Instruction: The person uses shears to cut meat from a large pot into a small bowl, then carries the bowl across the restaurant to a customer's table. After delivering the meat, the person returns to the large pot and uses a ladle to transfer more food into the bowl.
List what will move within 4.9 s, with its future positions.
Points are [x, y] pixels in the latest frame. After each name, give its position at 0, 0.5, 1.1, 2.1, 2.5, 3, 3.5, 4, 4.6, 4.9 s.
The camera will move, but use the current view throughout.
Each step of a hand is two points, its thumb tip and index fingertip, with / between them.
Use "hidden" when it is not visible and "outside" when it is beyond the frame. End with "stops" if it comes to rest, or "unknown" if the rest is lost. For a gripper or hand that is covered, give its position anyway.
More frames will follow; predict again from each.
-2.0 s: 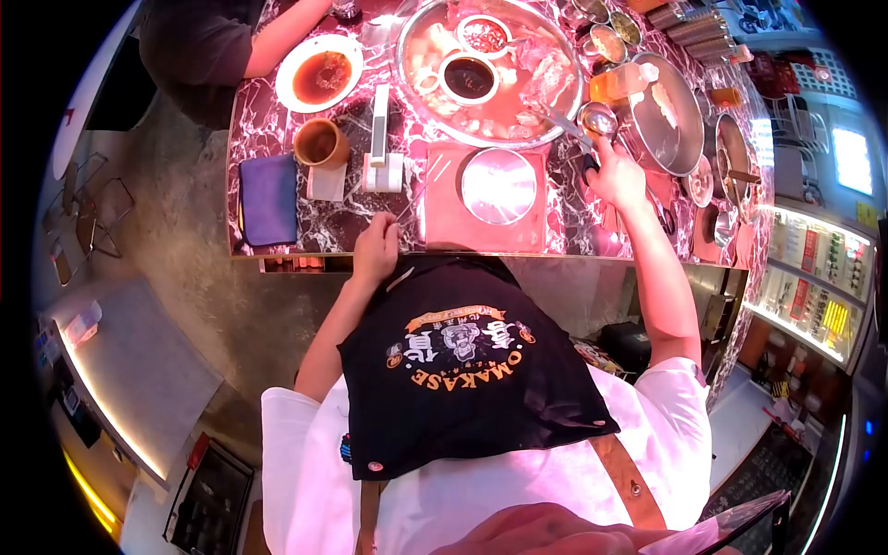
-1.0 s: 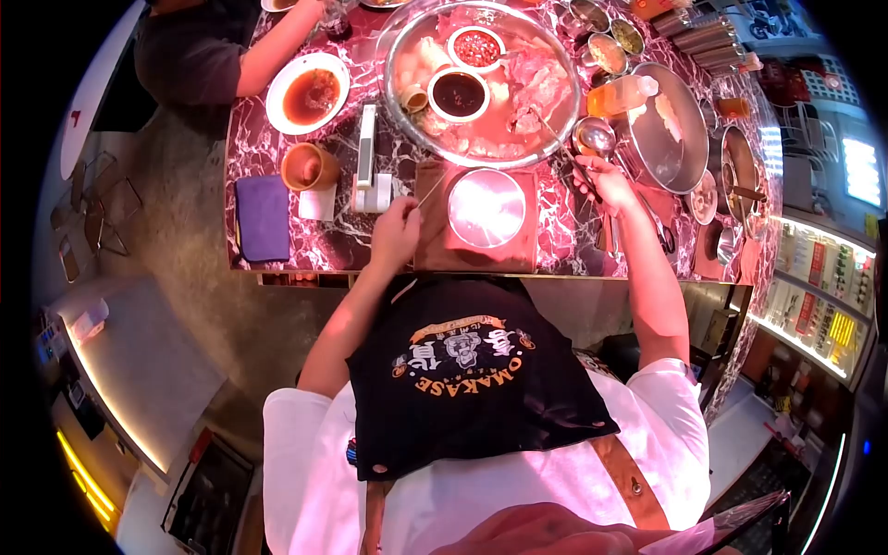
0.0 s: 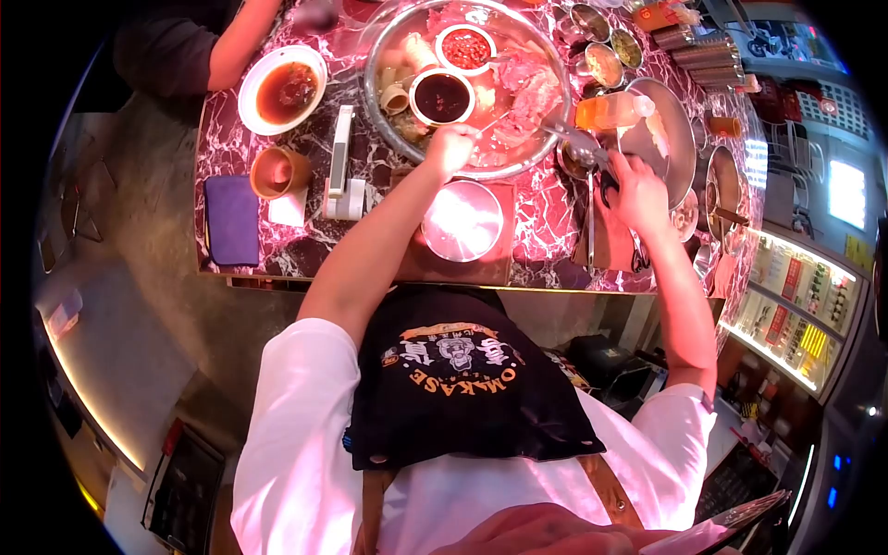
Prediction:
black-handled kitchen shears: [588, 147] [562, 92] [560, 105] [556, 135] [547, 161] [542, 159] [547, 173] [566, 205] [505, 273] [502, 271]
thin metal tongs: [490, 125] [488, 127] [479, 128] [492, 121] [492, 138] [491, 142] [491, 132] [457, 175] [414, 241] [417, 246]
left hand: [473, 138]/[481, 138] [469, 139]/[476, 139] [462, 144]/[469, 143] [473, 140]/[478, 135] [474, 153]/[478, 148] [480, 156]/[484, 150] [480, 147]/[484, 144] [437, 197]/[441, 187] [396, 261]/[402, 252] [397, 261]/[403, 254]
right hand: [616, 190]/[615, 157] [581, 117]/[567, 98] [587, 125]/[574, 114] [575, 178]/[584, 151] [541, 188]/[557, 166] [535, 197]/[555, 175] [547, 206]/[559, 181] [575, 253]/[591, 213] [515, 313]/[529, 272] [522, 302]/[520, 274]

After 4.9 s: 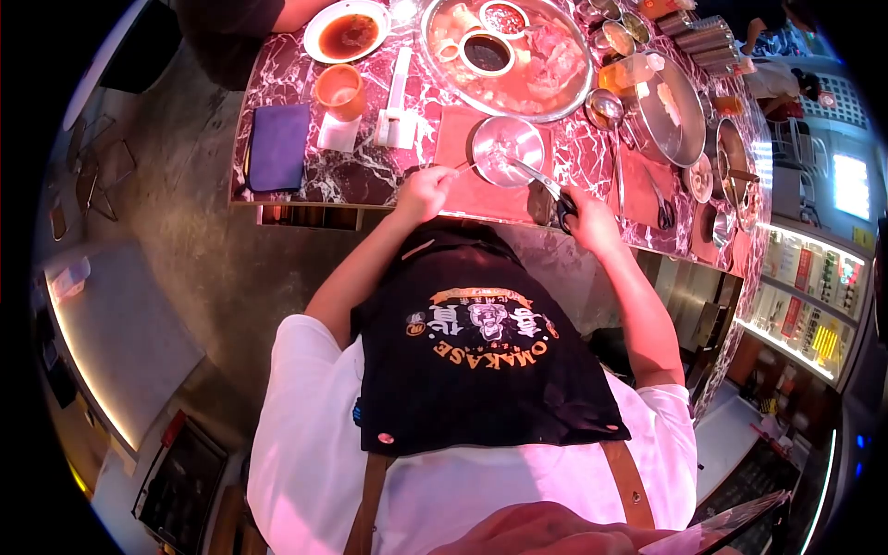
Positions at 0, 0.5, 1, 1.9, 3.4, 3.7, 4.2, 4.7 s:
black-handled kitchen shears: [551, 186] [561, 206] [568, 189] [587, 83] [582, 92] [587, 101] [582, 153] [564, 202]
thin metal tongs: [468, 166] [465, 170] [441, 141] [526, 65] [536, 74] [539, 78] [506, 132] [471, 171]
left hand: [448, 180]/[453, 175] [449, 184]/[452, 176] [421, 161]/[423, 153] [515, 71]/[515, 71] [522, 86]/[525, 80] [527, 89]/[531, 84] [485, 150]/[497, 140] [453, 181]/[463, 173]
right hand: [571, 217]/[567, 188] [560, 214]/[556, 200] [591, 217]/[583, 196] [606, 106]/[599, 87] [589, 117]/[598, 100] [597, 122]/[597, 102] [592, 192]/[605, 158] [586, 240]/[586, 207]

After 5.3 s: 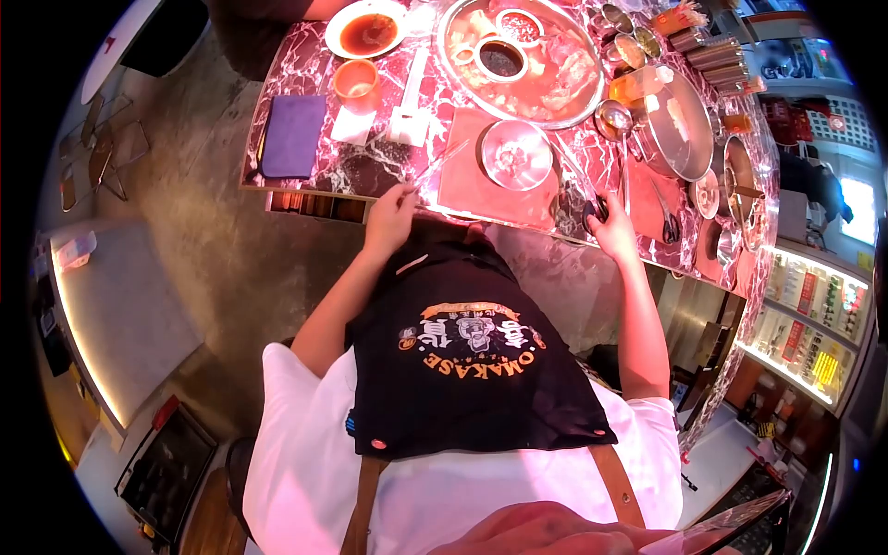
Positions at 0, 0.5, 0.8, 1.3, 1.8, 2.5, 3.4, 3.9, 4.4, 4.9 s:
black-handled kitchen shears: [583, 182] [571, 102] [590, 104] [598, 111] [597, 106] [591, 104] [555, 184] [551, 193] [563, 195] [566, 193]
thin metal tongs: [430, 172] [430, 176] [478, 117] [530, 92] [535, 86] [536, 85] [486, 170] [443, 179] [419, 188] [425, 188]
left hand: [413, 195]/[413, 192] [415, 200]/[415, 197] [470, 128]/[474, 123] [522, 96]/[519, 99] [523, 92]/[520, 95] [522, 93]/[521, 92] [471, 179]/[476, 175] [425, 204]/[428, 198] [405, 211]/[404, 204] [408, 218]/[409, 213]
right hand: [590, 218]/[601, 192] [585, 116]/[588, 99] [607, 127]/[604, 106] [612, 135]/[608, 116] [610, 136]/[612, 111] [602, 130]/[603, 108] [573, 218]/[575, 188] [573, 228]/[571, 201] [570, 224]/[573, 202] [567, 220]/[573, 198]

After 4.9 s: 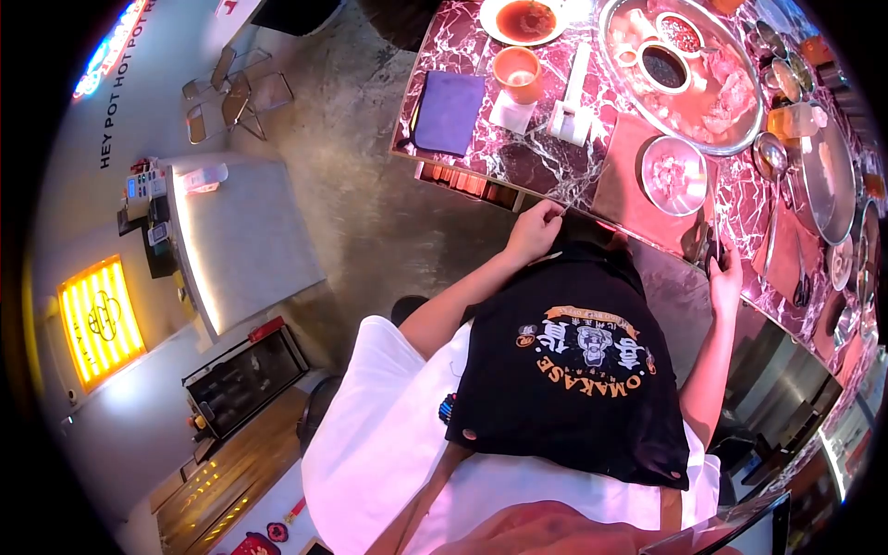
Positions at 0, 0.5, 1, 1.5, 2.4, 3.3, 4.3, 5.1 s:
black-handled kitchen shears: [716, 229] [739, 197] [761, 158] [749, 150] [753, 149] [789, 148] [789, 163] [780, 127]
thin metal tongs: [580, 191] [600, 177] [674, 107] [761, 84] [731, 77] [728, 80] [731, 80] [745, 101]
large meat-covered bone: [731, 93] [731, 93] [731, 93] [731, 93] [734, 90] [733, 88] [735, 91] [741, 76]
left hand: [559, 219]/[560, 214] [579, 209]/[581, 204] [652, 122]/[652, 116] [755, 74]/[749, 73] [725, 78]/[723, 79] [723, 76]/[725, 79] [726, 78]/[724, 79] [732, 100]/[730, 103]
right hand: [711, 258]/[721, 236] [739, 226]/[743, 213] [761, 149]/[756, 150] [747, 161]/[744, 155] [752, 167]/[750, 160] [790, 178]/[792, 167] [789, 190]/[792, 179] [786, 161]/[793, 148]

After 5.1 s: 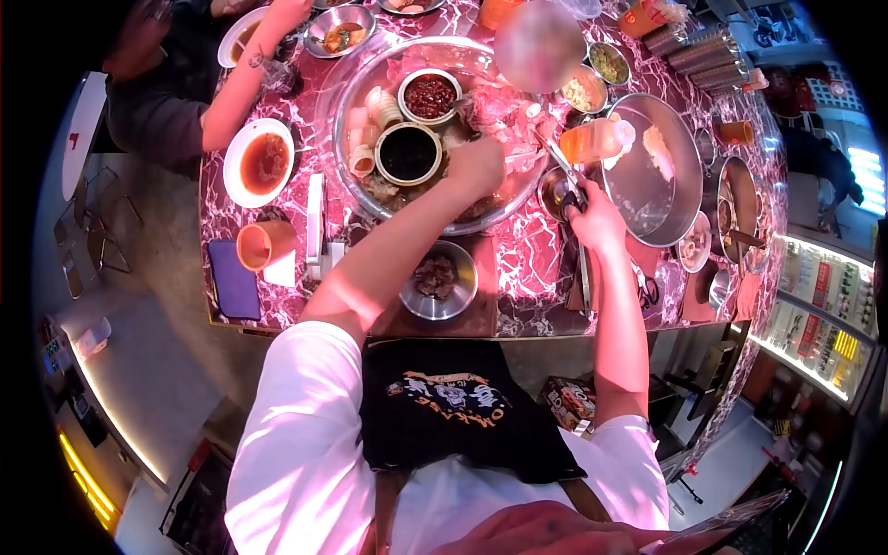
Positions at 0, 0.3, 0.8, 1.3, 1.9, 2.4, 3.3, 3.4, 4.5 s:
black-handled kitchen shears: [563, 166] [563, 170] [569, 179] [563, 171] [563, 180] [486, 321] [464, 350] [469, 351] [469, 344]
thin metal tongs: [512, 153] [491, 136] [508, 146] [507, 139] [486, 133] [412, 309] [390, 314] [390, 313] [397, 324]
large meat-covered bone: [505, 122] [501, 121] [511, 126] [502, 118] [496, 121] [490, 148] stops
pale piece of meat: hidden hidden [553, 131] [554, 114] [540, 88] [441, 274] [426, 287] [427, 288] [433, 297]
left hand: [493, 162]/[494, 162] [475, 148]/[479, 146] [502, 155]/[503, 153] [503, 148]/[510, 143] [482, 143]/[487, 138] [396, 324]/[409, 320] [380, 331]/[386, 324] [377, 331]/[383, 323] [382, 341]/[386, 332]
right hand: [572, 209]/[585, 184] [576, 211]/[583, 187] [580, 227]/[592, 201] [569, 215]/[582, 192] [561, 229]/[582, 195] [501, 361]/[501, 331] [476, 390]/[487, 361] [475, 381]/[483, 356] [473, 381]/[487, 354]

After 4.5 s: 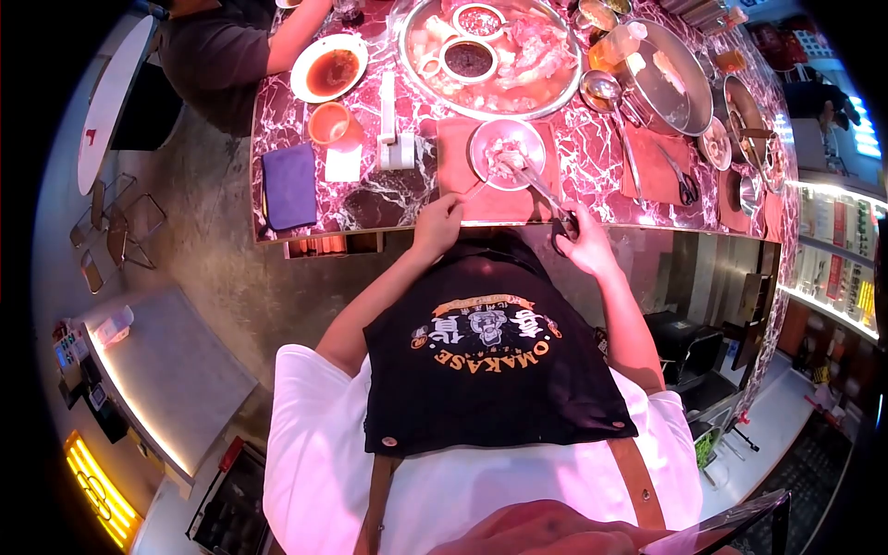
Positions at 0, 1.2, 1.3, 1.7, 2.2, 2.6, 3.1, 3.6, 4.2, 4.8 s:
black-handled kitchen shears: [549, 198] [558, 196] [557, 196] [544, 187] [544, 185] [619, 128] [565, 154] [556, 155] stops
thin metal tongs: [476, 187] [468, 184] [469, 184] [472, 187] [462, 179] [450, 175] [436, 192] [421, 200] stops
left hand: [461, 205]/[463, 201] [451, 200]/[456, 193] [454, 200]/[457, 193] [459, 202]/[462, 197] [448, 198]/[449, 194] [434, 202]/[436, 197] [427, 214]/[428, 212] [414, 230]/[411, 227] [415, 234]/[411, 228] [411, 228]/[408, 227]
right hand: [558, 238]/[567, 210] [583, 237]/[583, 207] [576, 240]/[578, 211] [563, 227]/[562, 196] [564, 228]/[565, 195] [614, 168]/[621, 143] [570, 180]/[578, 161] [553, 184]/[565, 163] stops

